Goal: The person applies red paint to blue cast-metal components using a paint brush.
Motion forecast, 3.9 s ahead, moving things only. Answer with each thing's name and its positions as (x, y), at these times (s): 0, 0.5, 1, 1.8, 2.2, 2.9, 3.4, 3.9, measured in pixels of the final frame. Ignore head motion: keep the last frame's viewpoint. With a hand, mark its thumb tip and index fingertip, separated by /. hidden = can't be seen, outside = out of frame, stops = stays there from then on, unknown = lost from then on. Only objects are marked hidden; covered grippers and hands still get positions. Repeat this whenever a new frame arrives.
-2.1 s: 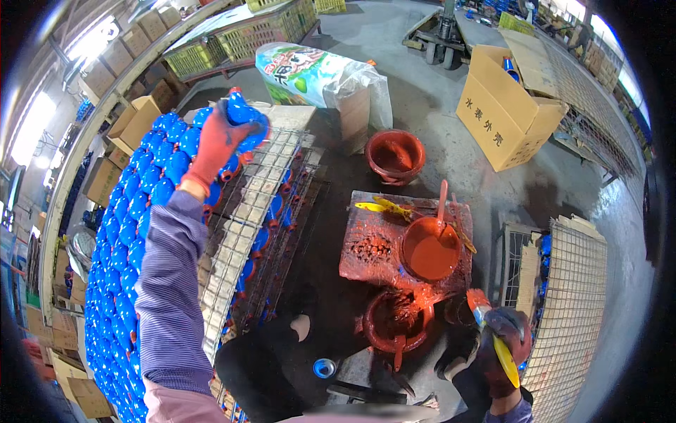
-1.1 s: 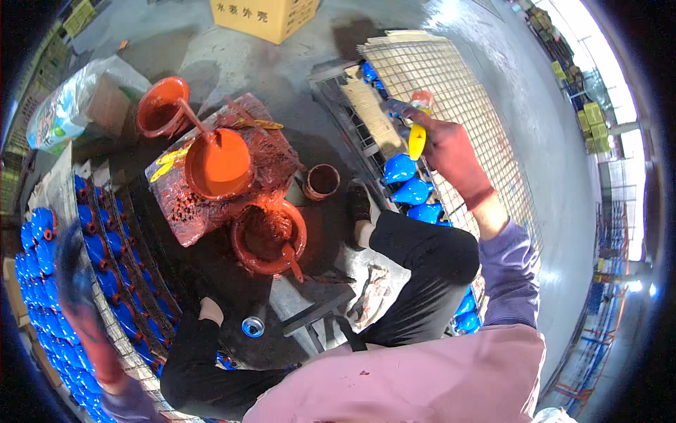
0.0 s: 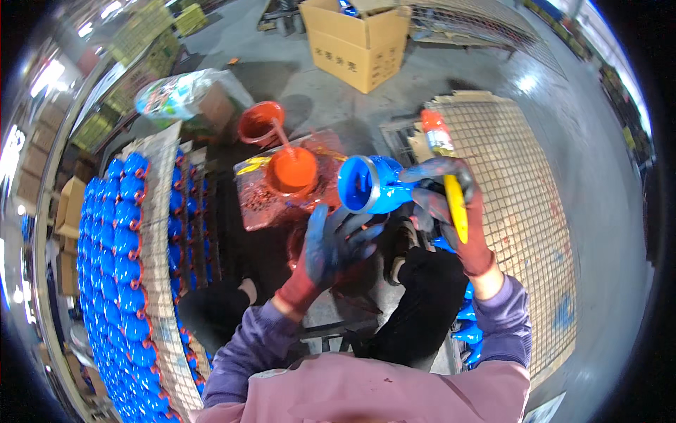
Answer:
yellow-handled paint brush: (447, 169) (360, 212) (301, 170) (310, 187) (344, 146) (352, 168) (331, 246) (318, 249)
blue cast-metal meter housing: (375, 185) (251, 215) (175, 193) (180, 207) (215, 201) (311, 270) (298, 236) (268, 220)
left hand: (323, 210)/(357, 207) (249, 240)/(235, 210) (153, 225)/(166, 199) (146, 225)/(173, 191) (183, 212)/(218, 192) (316, 285)/(301, 228) (312, 270)/(270, 207) (237, 224)/(267, 207)
right hand: (423, 195)/(430, 173) (353, 231)/(338, 207) (296, 177)/(299, 168) (312, 187)/(310, 178) (358, 135)/(346, 131) (334, 166)/(340, 165) (319, 249)/(322, 220) (327, 271)/(309, 254)

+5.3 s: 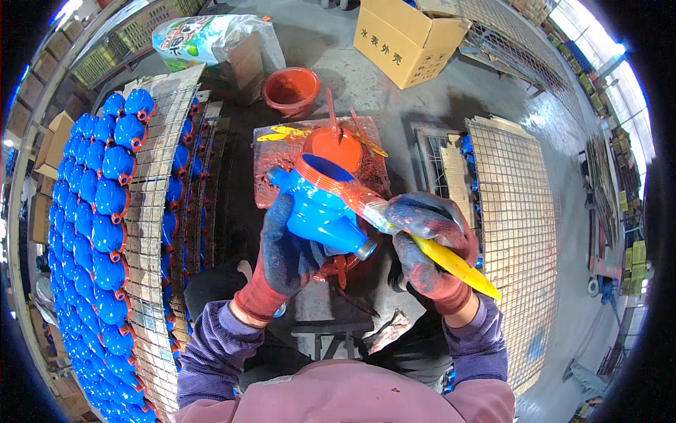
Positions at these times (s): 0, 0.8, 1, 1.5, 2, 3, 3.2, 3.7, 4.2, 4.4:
yellow-handled paint brush: (414, 237) (440, 183) (423, 180) (409, 203) (427, 223) (435, 175) (436, 176) (401, 195) (399, 207) (402, 242)
blue cast-metal meter housing: (320, 206) (323, 221) (347, 247) (352, 256) (353, 246) (290, 198) (315, 231) (358, 260) (356, 257) (349, 243)
left hand: (279, 193)/(325, 184) (318, 234)/(322, 191) (354, 277)/(339, 208) (350, 283)/(350, 222) (354, 255)/(346, 220) (205, 188)/(280, 165) (246, 215)/(306, 199) (361, 283)/(355, 237) (353, 275)/(351, 229) (355, 265)/(345, 222)
right hand: (392, 244)/(405, 211) (451, 173)/(434, 163) (415, 168)/(413, 181) (383, 217)/(398, 196) (419, 217)/(418, 198) (457, 173)/(434, 160) (438, 175)/(426, 163) (392, 190)/(402, 193) (380, 222)/(392, 211) (381, 246)/(391, 221)

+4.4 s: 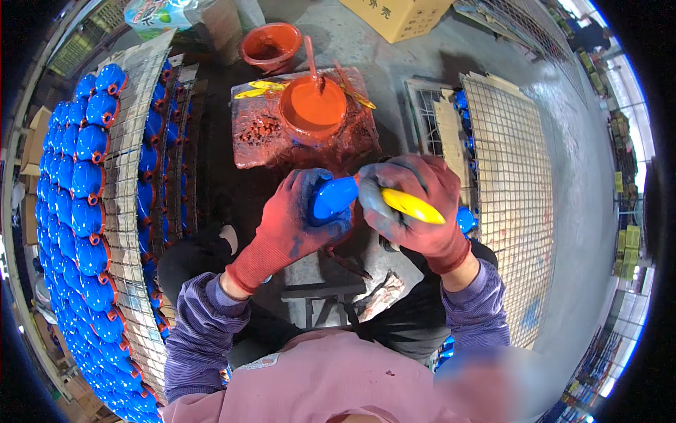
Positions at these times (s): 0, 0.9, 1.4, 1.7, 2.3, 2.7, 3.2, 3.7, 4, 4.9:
yellow-handled paint brush: (393, 199) (420, 156) (458, 175) (456, 170) (440, 172) (440, 321) (375, 391) (430, 325) (407, 246) (389, 204)
blue cast-metal meter housing: (333, 201) (327, 260) (339, 217) (327, 200) (290, 195) (294, 244) (246, 301) (143, 353) (173, 420) outside
left hand: (341, 226)/(328, 177) (304, 235)/(357, 214) (302, 172)/(361, 181) (279, 158)/(333, 160) (221, 187)/(284, 159) (226, 244)/(270, 191) (201, 325)/(226, 261) (131, 376)/(123, 336) (183, 422)/(160, 422) outside
right hand: (368, 204)/(379, 174) (429, 150)/(413, 135) (474, 165)/(466, 152) (469, 161)/(459, 147) (449, 171)/(445, 148) (432, 326)/(449, 303) (362, 400)/(373, 380) (419, 326)/(417, 307) (400, 247)/(393, 227) (387, 213)/(375, 189)

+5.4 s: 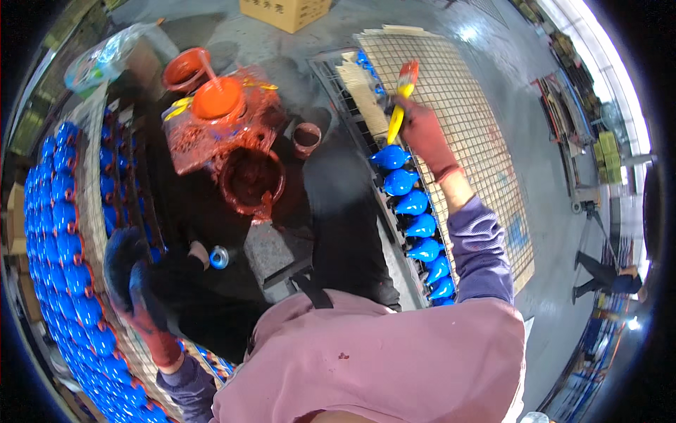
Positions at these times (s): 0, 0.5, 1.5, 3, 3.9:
yellow-handled paint brush: (402, 100) (364, 160) outside (227, 100) (282, 66)
blue cast-metal meter housing: (391, 159) (391, 159) (259, 158) (119, 153) (225, 186)
left hand: (133, 274)/(118, 242) (223, 162)/(224, 138) (181, 100)/(266, 86) (92, 183)/(111, 154) (242, 193)/(183, 137)
right hand: (393, 120)/(384, 102) (363, 173)/(358, 168) (292, 59)/outside (225, 105)/(228, 97) (273, 61)/(268, 64)

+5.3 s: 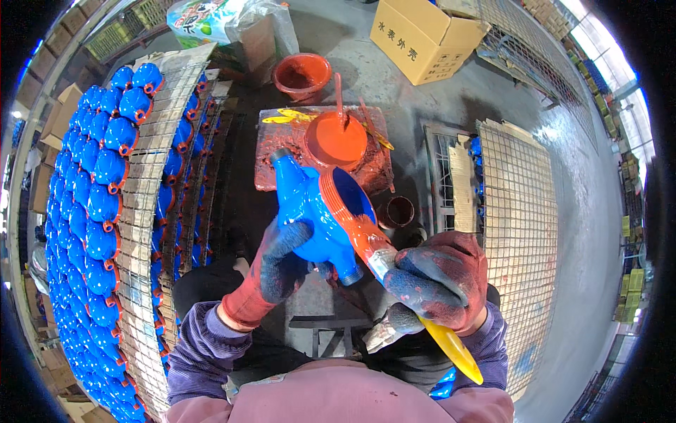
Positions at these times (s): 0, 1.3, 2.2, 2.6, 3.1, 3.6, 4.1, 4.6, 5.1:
yellow-handled paint brush: (407, 291) (410, 188) (431, 203) (438, 172) (428, 179) (389, 199) (412, 237) (402, 200) (416, 231)
blue cast-metal meter housing: (322, 217) (355, 265) (326, 262) (296, 210) (334, 265) (353, 269) (339, 249) (318, 276) (329, 293)
left hand: (292, 224)/(325, 206) (344, 288)/(356, 234) (284, 229)/(350, 227) (227, 197)/(295, 183) (331, 256)/(335, 220) (355, 285)/(352, 241) (347, 256)/(332, 217) (283, 226)/(350, 232) (305, 234)/(360, 250)
right hand: (404, 298)/(398, 294) (396, 190)/(410, 200) (433, 197)/(434, 179) (455, 167)/(434, 154) (420, 168)/(410, 174) (370, 211)/(384, 212) (385, 230)/(393, 215) (419, 188)/(394, 170) (427, 225)/(420, 205)

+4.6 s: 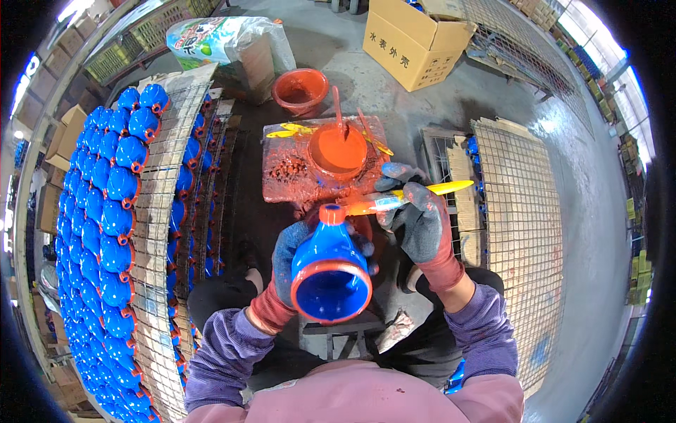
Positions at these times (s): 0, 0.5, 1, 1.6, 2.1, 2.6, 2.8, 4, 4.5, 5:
yellow-handled paint brush: (404, 197) (417, 221) (425, 223) (413, 234) (338, 284) (458, 223) (414, 223) (515, 261) (451, 262) (537, 242)
blue cast-metal meter housing: (331, 270) (342, 288) (334, 243) (299, 207) (273, 184) (150, 298) (163, 405) hidden hidden hidden
blue cast-metal meter housing: hidden hidden hidden hidden hidden hidden hidden (469, 282) (469, 282) (489, 221)
left hand: (297, 226)/(358, 228) (317, 233)/(368, 246) (336, 256)/(314, 211) (244, 187)/(287, 166) (235, 178)/(271, 153) (146, 313)/(142, 282) (174, 408)/(146, 399) (136, 392)/(113, 380) (260, 351)/(238, 316) (379, 246)/(403, 231)
right hand: (418, 184)/(394, 170) (426, 214)/(418, 197) (415, 226)/(428, 201) (406, 232)/(410, 215) (329, 281)/(325, 267) (458, 243)/(475, 218) (418, 232)/(422, 207) (504, 271)/(504, 256) (445, 281)/(443, 276) (505, 254)/(522, 242)

